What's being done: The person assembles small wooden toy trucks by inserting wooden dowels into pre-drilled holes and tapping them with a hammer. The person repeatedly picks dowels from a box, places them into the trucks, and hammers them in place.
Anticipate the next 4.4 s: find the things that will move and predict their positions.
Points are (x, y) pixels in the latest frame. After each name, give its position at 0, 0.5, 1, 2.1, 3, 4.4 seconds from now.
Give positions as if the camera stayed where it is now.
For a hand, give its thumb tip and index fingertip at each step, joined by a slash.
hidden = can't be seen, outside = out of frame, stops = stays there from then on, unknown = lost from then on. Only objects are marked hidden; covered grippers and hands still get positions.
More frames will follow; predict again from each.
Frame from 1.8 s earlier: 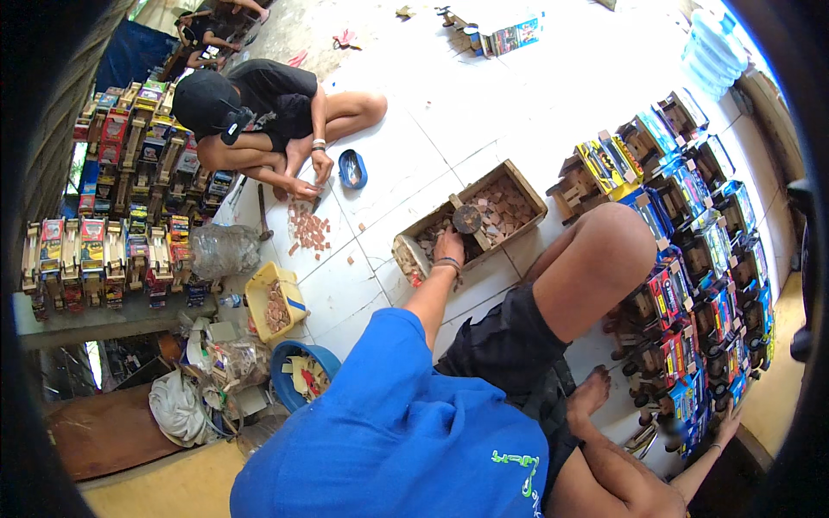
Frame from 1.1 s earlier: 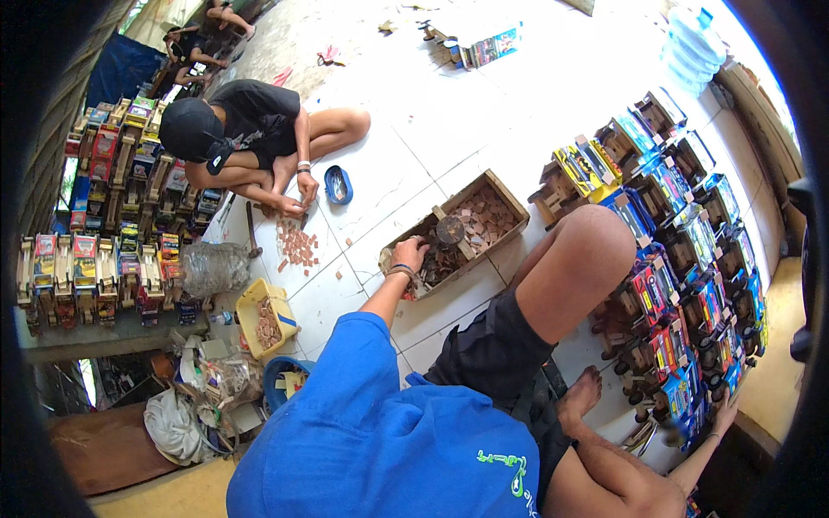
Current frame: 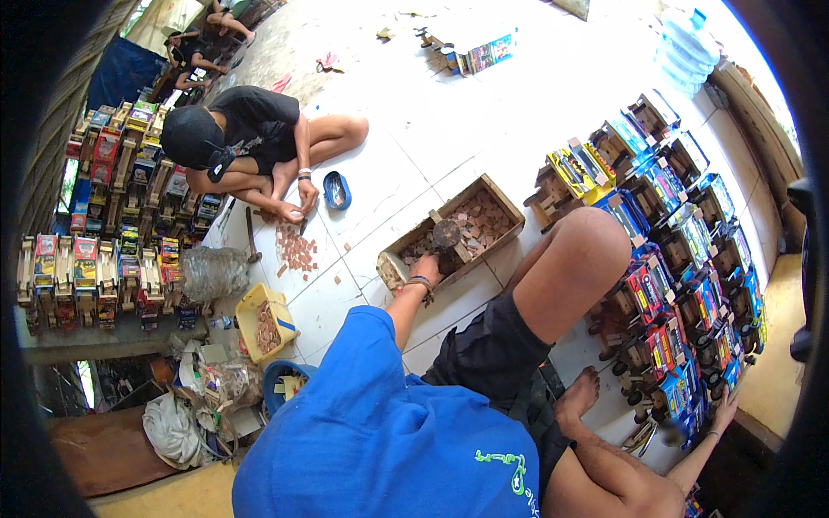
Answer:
wooden-handled hammer: (738, 381) (740, 378) (741, 373) (741, 390) (738, 385) (736, 402)
small wooden piece: hidden hidden (432, 258) (752, 350) (735, 374) (735, 371)
left hand: (436, 274)/(436, 261) (435, 266)/(434, 261) (432, 257)/(433, 256) (753, 350)/(751, 345) (739, 374)/(736, 368) (737, 372)/(736, 368)
right hand: (727, 385)/(736, 385) (727, 386)/(735, 386) (727, 386)/(735, 384) (729, 395)/(729, 396) (726, 388)/(716, 394) (719, 421)/(737, 414)

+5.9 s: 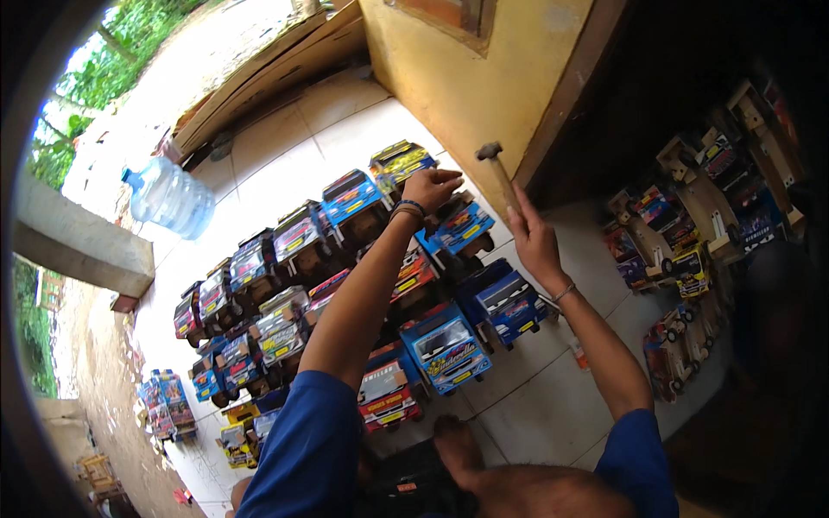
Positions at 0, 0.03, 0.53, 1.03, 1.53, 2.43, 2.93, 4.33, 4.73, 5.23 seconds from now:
wooden-handled hammer: (501, 177) (500, 174) (501, 156) (502, 143) (484, 154) (214, 379) (196, 363) (188, 296) (181, 305) (184, 309)
small wooden piece: hidden hidden hidden hidden hidden (220, 467) (224, 386) (187, 308) stops
left hand: (460, 181)/(458, 178) (456, 179)/(453, 175) (219, 446)/(228, 441) (307, 476)/(305, 471) (308, 459)/(310, 457) (225, 482)/(219, 465) (214, 393)/(224, 381) (183, 305)/(185, 305) stops
right hand: (512, 214)/(517, 187) (510, 210)/(517, 185) (479, 191)/(481, 182) (499, 162)/(507, 154) (492, 191)/(499, 179) (252, 422)/(251, 401) (224, 397)/(229, 391) (207, 304)/(203, 290) (208, 305)/(185, 295) (218, 303)/(184, 296)

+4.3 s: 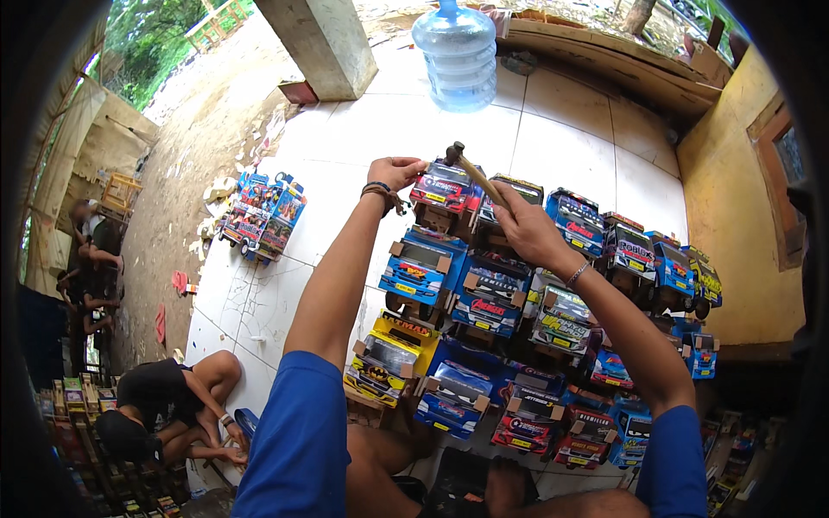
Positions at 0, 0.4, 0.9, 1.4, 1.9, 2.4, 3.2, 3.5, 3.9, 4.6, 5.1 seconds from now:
wooden-handled hammer: (475, 175) (454, 172) (450, 178) (460, 174) (507, 190) (466, 283) (465, 320) (478, 307) (555, 252) (539, 234) (515, 206)
small wooden piece: hidden hidden hidden hidden hidden hidden (301, 454) (318, 379) (458, 193) (466, 176) (465, 174)
left hand: (424, 163)/(421, 163) (424, 164)/(421, 163) (423, 164)/(419, 161) (424, 163)/(421, 162) (330, 294)/(326, 299) (356, 452)/(352, 446) (294, 460)/(302, 450) (305, 383)/(318, 376) (459, 193)/(453, 190) (466, 177)/(461, 168) (464, 176)/(458, 168)
right hand: (498, 208)/(496, 188) (491, 207)/(474, 170) (497, 214)/(471, 170) (496, 205)/(473, 170) (560, 228)/(538, 195) (520, 295)/(479, 267) (522, 335)/(487, 307) (537, 327)/(510, 290) (589, 283)/(580, 245) (573, 264)/(565, 231) (546, 236)/(539, 202)

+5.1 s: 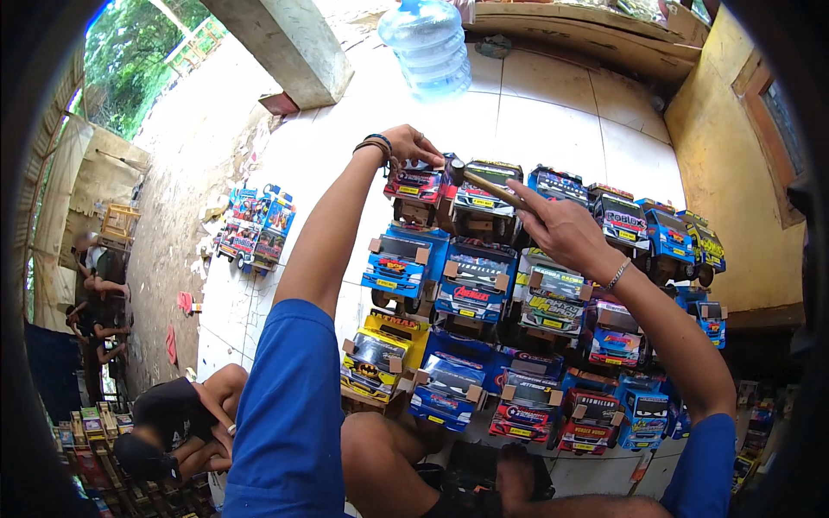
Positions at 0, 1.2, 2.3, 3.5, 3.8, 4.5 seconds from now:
wooden-handled hammer: (490, 188) (449, 168) (446, 182) (444, 174) (461, 157) (484, 166)
small wooden piece: (442, 163) (443, 161) (446, 163) (445, 162) (434, 163) (395, 169)
left hand: (441, 165)/(435, 159) (420, 164)/(437, 159) (440, 167)/(440, 161) (439, 167)/(439, 163) (439, 165)/(433, 162) (384, 168)/(383, 162)
right hand: (525, 215)/(514, 181) (490, 201)/(469, 165) (485, 215)/(464, 174) (484, 204)/(464, 165) (497, 196)/(481, 157) (504, 210)/(503, 173)

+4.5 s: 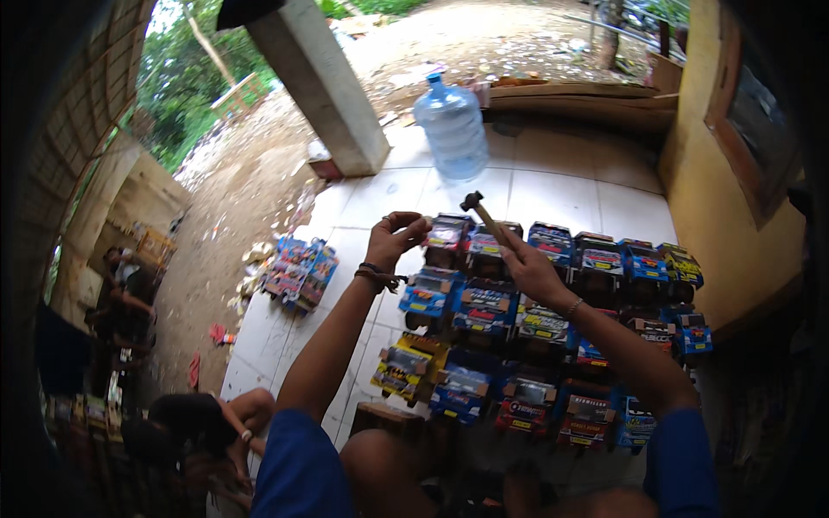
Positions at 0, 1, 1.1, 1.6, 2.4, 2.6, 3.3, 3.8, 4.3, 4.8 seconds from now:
wooden-handled hammer: (488, 220) (395, 437) (404, 432) (446, 428) (437, 433) (433, 433) (447, 405) (543, 308) (557, 314) (541, 311)
small wooden piece: (427, 223) (326, 436) (329, 433) hidden hidden hidden hidden hidden hidden hidden
small wooden piece: hidden hidden hidden hidden (372, 481) (380, 486) (405, 362) (428, 245) (458, 226) (459, 223)
left hand: (420, 221)/(419, 218) (328, 438)/(327, 435) (332, 434)/(335, 439) (395, 470)/(392, 470) (375, 485)/(374, 482) (379, 491)/(380, 485) (399, 483)/(405, 472) (429, 241)/(429, 241) (460, 225)/(456, 221) (462, 223)/(459, 221)
right hand: (502, 250)/(503, 225) (426, 475)/(420, 443) (436, 473)/(430, 441) (477, 466)/(471, 435) (468, 469)/(459, 440) (464, 468)/(456, 438) (474, 452)/(468, 413) (559, 351)/(555, 325) (571, 348)/(569, 330) (557, 344)/(553, 329)

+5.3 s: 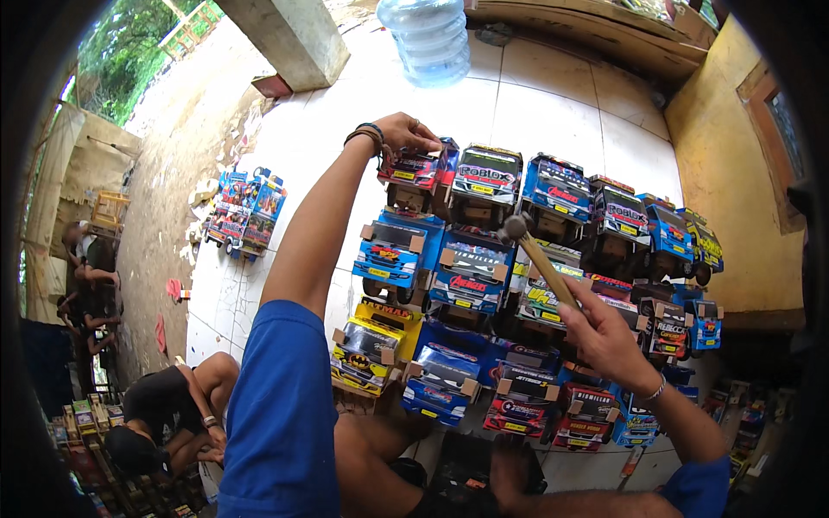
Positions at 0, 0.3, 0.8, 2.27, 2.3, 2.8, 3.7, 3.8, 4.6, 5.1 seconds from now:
wooden-handled hammer: (541, 262) (485, 176) (480, 148) (453, 149) (451, 150) (450, 150) (443, 143) (445, 159) (446, 153) (469, 147)
right hand: (564, 313)/(557, 281) (518, 216)/(512, 179) (508, 180)/(503, 154) (496, 182)/(478, 148) (494, 183)/(474, 148) (490, 193)/(474, 151) (490, 187)/(471, 148) (493, 194)/(470, 158) (491, 197)/(470, 156) (505, 191)/(492, 149)

